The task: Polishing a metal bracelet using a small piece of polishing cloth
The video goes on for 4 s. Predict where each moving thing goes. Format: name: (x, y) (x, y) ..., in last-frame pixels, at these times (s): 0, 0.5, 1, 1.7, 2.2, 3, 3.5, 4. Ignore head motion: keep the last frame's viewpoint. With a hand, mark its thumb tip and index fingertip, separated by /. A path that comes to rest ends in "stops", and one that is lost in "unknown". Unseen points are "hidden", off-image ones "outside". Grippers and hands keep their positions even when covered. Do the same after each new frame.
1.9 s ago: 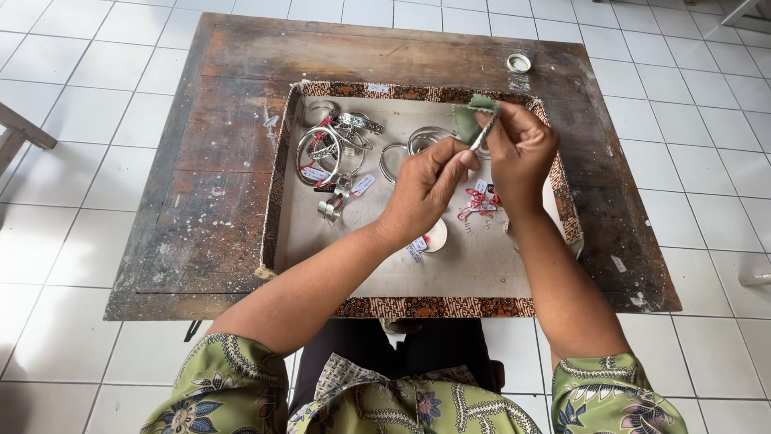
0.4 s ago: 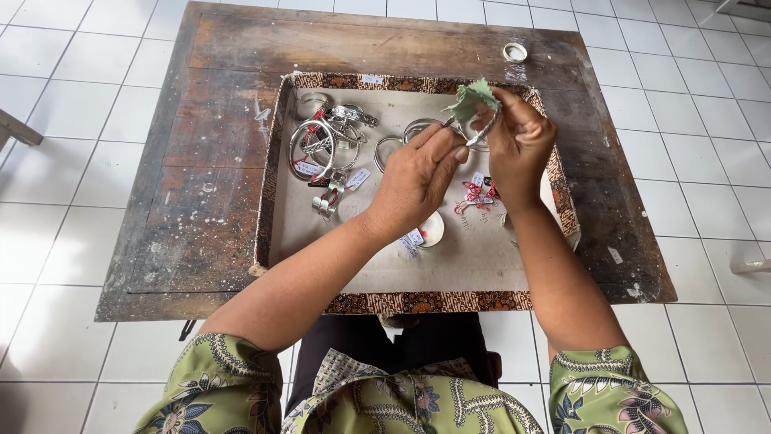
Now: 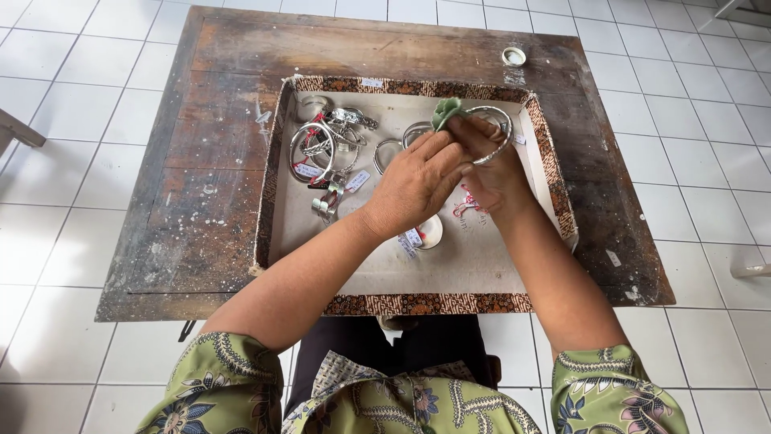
silver bangle bracelet: (482, 135) (462, 136) (477, 128) (470, 128) (466, 133) (466, 126) (474, 131) (451, 149)
small green polishing cloth: (447, 112) (456, 113) (466, 105) (473, 103) (455, 114) (459, 104) (456, 113) (440, 121)
left hand: (470, 167)/(460, 168) (454, 138)/(456, 153) (462, 153)/(460, 162) (459, 145)/(463, 155) (457, 145)/(464, 161) (455, 141)/(459, 159) (459, 152)/(462, 164) (443, 136)/(450, 162)
right hand: (451, 115)/(446, 122) (473, 115)/(471, 99) (475, 112)/(472, 103) (483, 112)/(487, 97) (474, 113)/(469, 97) (479, 113)/(477, 96) (460, 112)/(457, 116) (453, 121)/(446, 112)

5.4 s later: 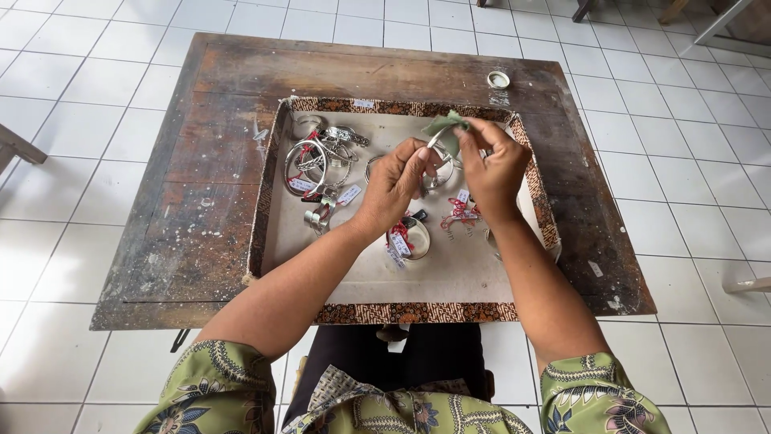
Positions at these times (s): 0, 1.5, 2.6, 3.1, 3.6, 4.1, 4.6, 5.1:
silver bangle bracelet: (438, 154) (419, 166) (425, 168) (424, 172) (435, 160) (428, 170) (427, 181) (443, 157)
small green polishing cloth: (447, 128) (419, 166) (425, 158) (416, 156) (421, 147) (425, 152) (425, 153) (434, 152)
left hand: (425, 150)/(438, 163) (400, 129)/(413, 142) (417, 172)/(426, 184) (421, 177)/(430, 188) (425, 187)/(432, 194) (423, 177)/(430, 187) (420, 175)/(424, 192) (425, 178)/(431, 187)
right hand: (461, 128)/(460, 120) (425, 165)/(420, 171) (440, 154)/(429, 146) (433, 158)/(424, 144) (432, 137)/(426, 140) (443, 152)/(431, 140) (438, 167)/(426, 156) (448, 147)/(444, 146)

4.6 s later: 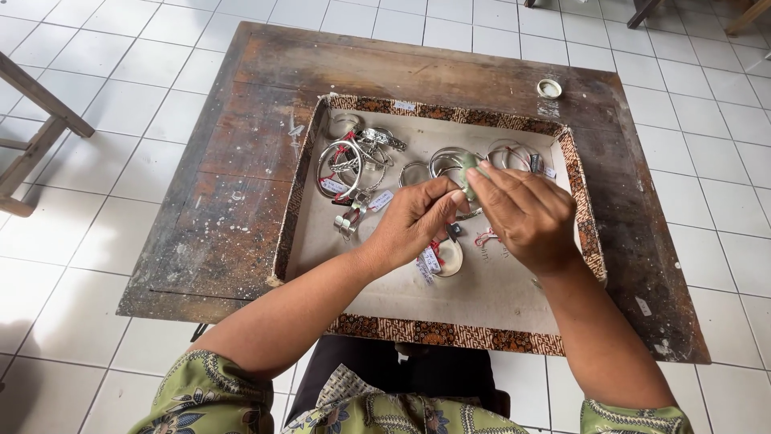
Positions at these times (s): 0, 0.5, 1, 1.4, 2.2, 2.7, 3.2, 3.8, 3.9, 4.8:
silver bangle bracelet: (466, 199) (487, 176) (472, 184) (475, 177) (470, 170) (472, 175) (472, 199) (469, 173) (466, 164) (471, 181)
small green polishing cloth: (467, 170) (474, 165) (477, 164) (472, 170) (474, 173) (510, 190) (482, 208) (493, 172) (485, 172) (466, 163)
left hand: (459, 193)/(461, 210) (465, 198)/(470, 207) (462, 190)/(471, 199) (461, 193)/(471, 210) (452, 183)/(463, 199) (439, 166)/(447, 192) (459, 192)/(452, 212) (443, 169)/(450, 195) (437, 166)/(445, 193) (464, 188)/(464, 215)
right hand: (480, 186)/(469, 173) (490, 161)/(485, 160) (488, 165)/(480, 151) (491, 163)/(487, 158) (471, 167)/(469, 171) (512, 171)/(507, 166) (489, 194)/(479, 190) (503, 163)/(489, 167) (497, 163)/(485, 161) (495, 164)/(484, 144)

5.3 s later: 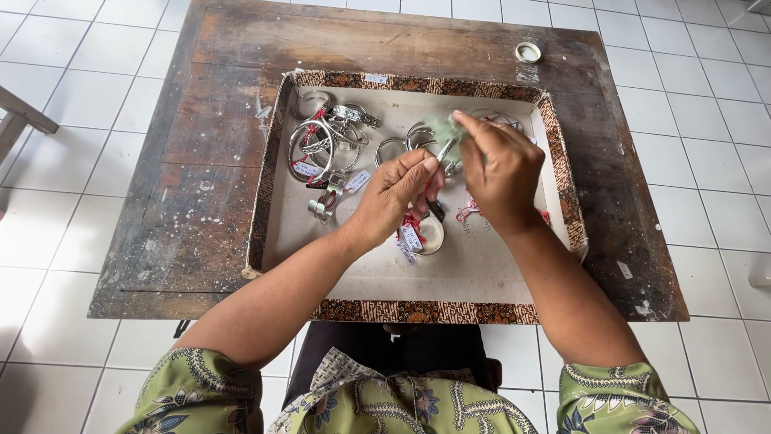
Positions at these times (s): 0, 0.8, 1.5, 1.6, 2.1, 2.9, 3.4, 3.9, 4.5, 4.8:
silver bangle bracelet: (446, 149) (448, 146) (419, 152) (419, 151) (415, 150) (426, 146) (410, 146) (408, 146) (401, 147) (405, 142)
small green polishing cloth: (445, 133) (449, 133) (428, 167) (424, 169) (420, 182) (455, 164) (410, 184) stops
left hand: (433, 161)/(441, 183) (432, 161)/(446, 175) (408, 133)/(427, 127) (403, 134)/(422, 122) (417, 146)/(423, 119) (408, 137)/(424, 137) (395, 132)/(414, 111) (395, 133)/(408, 101) (380, 121)/(411, 110) (412, 141)/(411, 108)
right hand: (466, 128)/(455, 112) (469, 126)/(458, 109) (428, 165)/(429, 160) (425, 165)/(425, 163) (421, 173)/(423, 175) (475, 152)/(468, 151) (411, 185)/(413, 179) (413, 189)/(415, 179) (412, 185)/(409, 175) (411, 179)/(411, 177)

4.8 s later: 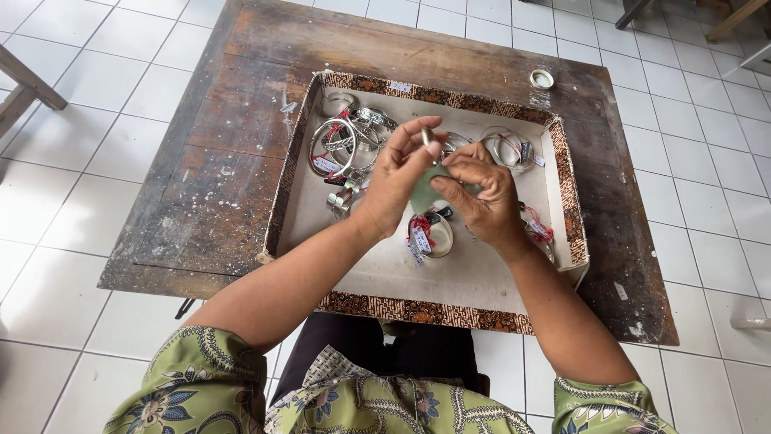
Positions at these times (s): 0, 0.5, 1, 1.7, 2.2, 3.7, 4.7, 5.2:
silver bangle bracelet: (429, 146) (416, 148) (441, 169) (451, 173) (468, 180) (460, 177) (462, 167) (455, 169)
small green polishing cloth: (426, 189) (438, 176) (436, 174) (448, 167) (439, 178) (447, 177) (447, 173) (455, 179)
left hand: (437, 145)/(437, 116) (398, 125)/(428, 108) (445, 163)/(446, 132) (462, 174)/(458, 142) (475, 209)/(472, 147) (481, 222)/(469, 141) (477, 210)/(469, 128) (467, 199)/(467, 129)
right hand: (431, 181)/(431, 180) (447, 169)/(440, 164) (439, 161)/(460, 162) (456, 157)/(475, 161) (434, 169)/(457, 169) (453, 165)/(465, 176) (443, 178)/(458, 180) (444, 170)/(454, 166)

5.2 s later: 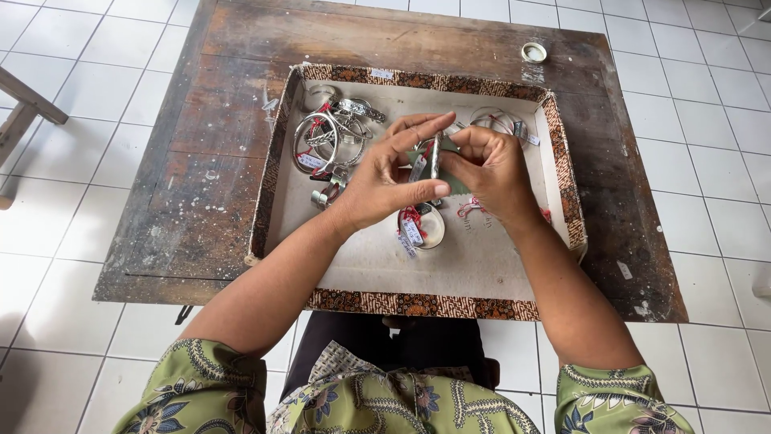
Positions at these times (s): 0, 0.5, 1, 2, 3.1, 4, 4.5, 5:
silver bangle bracelet: (435, 157) (424, 144) (415, 134) (441, 144) (433, 157) (442, 155) (466, 143) (451, 142)
small green polishing cloth: (440, 166) (449, 157) (417, 163) (458, 127) (432, 134) (439, 124) (441, 130) (451, 118)
left hand: (448, 188)/(445, 114) (443, 167)/(439, 109) (406, 122)/(424, 109) (420, 142)/(436, 137) (439, 162)/(431, 173) (437, 159)/(447, 173) (449, 168)/(458, 171) (438, 158)/(454, 165)
right hand: (428, 158)/(438, 153) (448, 141)/(447, 134) (420, 170)/(422, 165) (463, 130)/(464, 121) (452, 147)/(427, 136) (456, 134)/(445, 117) (449, 128)/(452, 148) (466, 127)/(463, 115)

